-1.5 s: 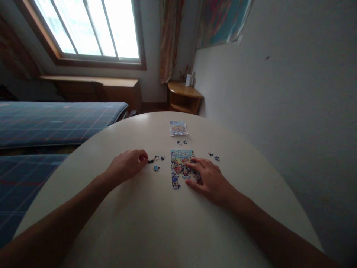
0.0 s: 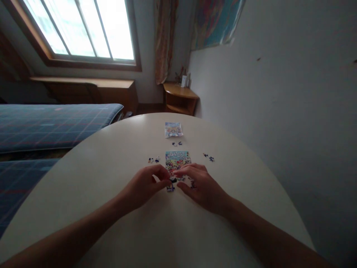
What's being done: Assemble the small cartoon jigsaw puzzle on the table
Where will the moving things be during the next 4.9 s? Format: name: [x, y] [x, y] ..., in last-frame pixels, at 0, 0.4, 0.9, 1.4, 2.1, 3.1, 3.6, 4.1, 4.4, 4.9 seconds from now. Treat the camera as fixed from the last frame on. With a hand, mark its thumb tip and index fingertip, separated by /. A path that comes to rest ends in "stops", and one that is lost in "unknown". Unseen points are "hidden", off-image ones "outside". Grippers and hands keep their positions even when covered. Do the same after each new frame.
black puzzle piece: [173, 180] [180, 182] [182, 187] stops
light blue puzzle piece: [151, 171] [151, 171] [151, 171] [151, 171] [151, 172] [151, 172] [154, 174] [154, 175] [156, 178] [170, 180]
left hand: [170, 181]/[169, 181] [169, 181]/[170, 177] [169, 187]/[172, 188] [148, 165]/[148, 164] [148, 174]/[148, 170] [149, 173]/[149, 170] [151, 174]/[153, 169] [152, 175]/[153, 172] [154, 179]/[155, 176] [166, 179]/[169, 177]
right hand: [178, 184]/[173, 175] [183, 185]/[177, 180] [184, 190]/[180, 186] [186, 190]/[180, 185] [186, 181]/[184, 177] [187, 182]/[184, 181] [185, 191]/[182, 185] stops

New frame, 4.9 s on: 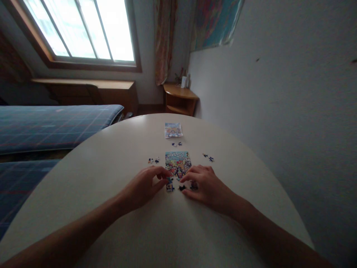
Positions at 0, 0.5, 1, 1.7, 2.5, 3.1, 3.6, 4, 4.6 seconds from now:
light blue puzzle piece: [170, 180] [179, 184] [182, 180] [182, 181] [181, 182] stops
left hand: [166, 180]/[169, 178] [173, 183]/[173, 182] [186, 219]/[187, 209] [187, 221]/[186, 207] stops
right hand: [185, 191]/[181, 184] [182, 184]/[180, 184] [183, 180]/[180, 179] [183, 181]/[181, 181] [183, 181]/[183, 182] [183, 183]/[180, 181] stops

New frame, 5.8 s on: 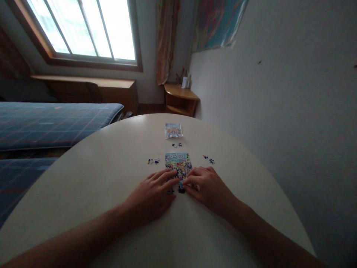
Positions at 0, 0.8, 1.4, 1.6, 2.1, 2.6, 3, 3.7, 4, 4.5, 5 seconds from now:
left hand: [171, 194]/[182, 181] [172, 195]/[182, 184] [172, 195]/[184, 184] [172, 196]/[183, 185] [172, 196]/[182, 185] [171, 195]/[183, 184] [171, 196]/[183, 185] [172, 198]/[182, 181] [172, 198]/[182, 181] [149, 162]/[152, 154] [150, 162]/[154, 156]
right hand: [185, 187]/[183, 187] [184, 191]/[183, 187] [184, 193]/[183, 186] [184, 194]/[184, 191] [185, 194]/[183, 192] [185, 192]/[184, 192] [185, 192]/[184, 191] [214, 162]/[213, 159] [207, 160]/[205, 157] stops

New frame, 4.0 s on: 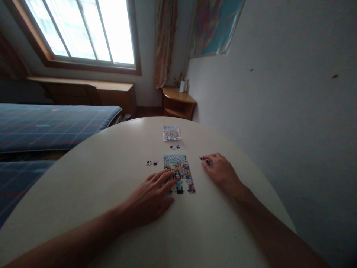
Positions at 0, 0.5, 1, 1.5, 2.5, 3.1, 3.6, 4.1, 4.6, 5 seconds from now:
cream and dark puzzle piece: [149, 163] [149, 163] [148, 162] [151, 163] [173, 182] [173, 187] stops
left hand: [171, 198]/[180, 182] [149, 164]/[151, 156] [149, 163]/[153, 158] [152, 164]/[156, 160] [174, 183]/[172, 179] [172, 189]/[175, 186] [173, 192]/[175, 192] [173, 194]/[174, 194] [171, 196]/[175, 195] [169, 198]/[176, 195]
right hand: [204, 162]/[202, 158] [202, 161]/[201, 159] [202, 161]/[201, 160] [202, 161]/[201, 159] [176, 187]/[176, 182] [179, 190]/[178, 181] [181, 193]/[181, 193] stops

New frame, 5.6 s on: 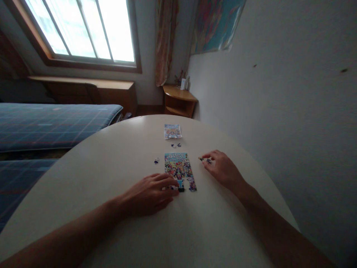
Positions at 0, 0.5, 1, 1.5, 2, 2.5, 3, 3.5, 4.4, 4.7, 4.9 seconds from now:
dark and tan puzzle piece: [201, 159] [198, 164] [188, 178] [186, 186] [186, 187] [188, 188] stops
dark blue patterned puzzle piece: [210, 162] [210, 162] [210, 162] [210, 162] [210, 162] [210, 162] [210, 162] [207, 163] [202, 169] stops
left hand: [171, 198]/[180, 195] [172, 200]/[181, 197] [172, 200]/[181, 196] [173, 200]/[181, 196] [173, 200]/[182, 197] [174, 201]/[188, 198] [179, 206]/[190, 199] [181, 218]/[192, 199] [175, 197]/[183, 189] [169, 182]/[174, 177] [169, 183]/[174, 178]
right hand: [203, 161]/[201, 159] [199, 164]/[200, 163] [189, 178]/[189, 178] [188, 187]/[186, 188] [189, 186]/[184, 187] [193, 187]/[191, 188] [209, 165]/[207, 164] [208, 166]/[205, 164] [203, 173]/[200, 169] stops

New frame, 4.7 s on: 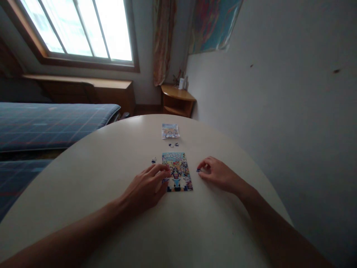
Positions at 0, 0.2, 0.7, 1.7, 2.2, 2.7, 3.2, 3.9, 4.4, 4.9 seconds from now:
navy and white puzzle piece: [153, 161] [153, 161] [153, 161] [152, 162] [154, 166] [165, 178] [170, 180] [171, 181] stops
left hand: [166, 181]/[171, 176] [166, 183]/[171, 177] [163, 179]/[168, 173] [149, 164]/[154, 157] [150, 165]/[156, 159] [164, 178]/[168, 175] [167, 182]/[172, 180] [166, 184]/[172, 181] [169, 186]/[174, 186] [169, 191]/[175, 190]
right hand: [201, 173]/[198, 170] [201, 174]/[197, 170] [200, 175]/[198, 172] [200, 168]/[196, 164] [200, 168]/[196, 164] [186, 178]/[180, 172] [181, 188]/[173, 178] [181, 190]/[173, 180] [180, 189]/[173, 181] [191, 170]/[185, 166]

